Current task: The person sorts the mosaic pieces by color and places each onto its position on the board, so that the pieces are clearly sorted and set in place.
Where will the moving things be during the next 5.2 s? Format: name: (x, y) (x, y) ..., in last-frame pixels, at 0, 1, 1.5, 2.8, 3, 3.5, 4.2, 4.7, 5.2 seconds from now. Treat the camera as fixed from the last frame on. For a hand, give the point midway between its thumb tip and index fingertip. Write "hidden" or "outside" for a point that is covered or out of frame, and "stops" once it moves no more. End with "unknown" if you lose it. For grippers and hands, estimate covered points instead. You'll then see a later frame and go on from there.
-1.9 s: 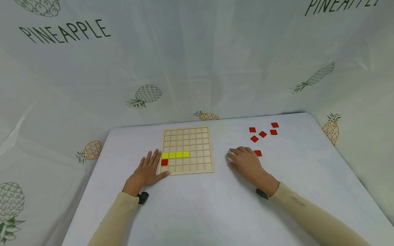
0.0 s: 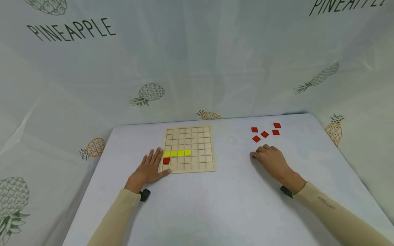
red square mosaic tile: hidden (218, 154) (201, 156) (173, 160) stops
right hand: (259, 159) (220, 156) (202, 158) (173, 162) (172, 162) (173, 163) (193, 161) (222, 154) (242, 149)

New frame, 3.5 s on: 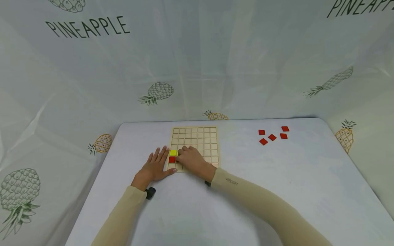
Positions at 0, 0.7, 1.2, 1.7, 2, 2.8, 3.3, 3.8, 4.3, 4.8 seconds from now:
red square mosaic tile: (263, 141) (263, 141) (263, 141) hidden hidden (262, 142) (261, 143) (251, 145) (235, 149) (218, 152)
right hand: (179, 162) (199, 161) (229, 155) (249, 151) (259, 147) (266, 144) (265, 146) (255, 146) (238, 150) (221, 154)

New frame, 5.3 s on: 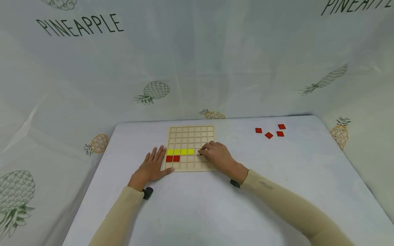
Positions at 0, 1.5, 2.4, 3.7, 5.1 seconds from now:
red square mosaic tile: (200, 154) (181, 159) stops
right hand: (201, 156) (182, 160) (189, 165) (241, 150) (270, 138)

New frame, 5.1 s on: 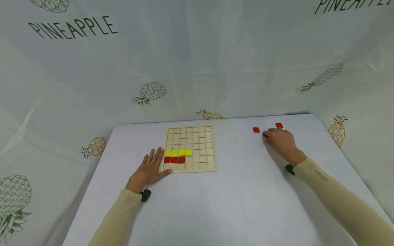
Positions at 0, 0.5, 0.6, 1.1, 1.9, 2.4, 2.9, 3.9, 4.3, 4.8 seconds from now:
red square mosaic tile: (266, 135) (264, 136) (263, 136) (254, 140) (224, 152) (207, 155) (195, 158) (186, 159) stops
right hand: (269, 138) (268, 138) (267, 138) (259, 142) (227, 153) (208, 158) (195, 160) (187, 159) (190, 162) (193, 165)

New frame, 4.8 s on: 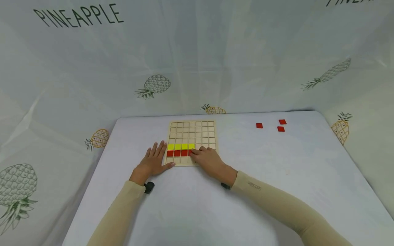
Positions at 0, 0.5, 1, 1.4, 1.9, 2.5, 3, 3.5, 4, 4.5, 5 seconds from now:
red square mosaic tile: (259, 126) (259, 126) (259, 126) (259, 126) (259, 126) (257, 126) (257, 128) (248, 133) (229, 142) (208, 150) (198, 153)
right hand: (196, 160) (215, 153) (241, 143) (254, 138) (260, 132) (261, 129) (262, 130) (252, 135) (231, 143) (209, 153) (200, 155)

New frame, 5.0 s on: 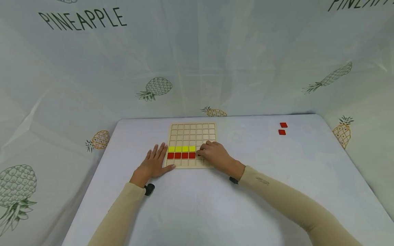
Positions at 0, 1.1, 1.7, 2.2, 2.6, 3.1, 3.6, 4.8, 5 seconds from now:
red square mosaic tile: (282, 132) (282, 132) (282, 132) (282, 132) (282, 132) hidden hidden (265, 136) (256, 138)
right hand: (201, 157) (203, 160) (211, 158) (244, 147) (263, 141) (277, 139) (285, 136) (270, 138) (261, 139)

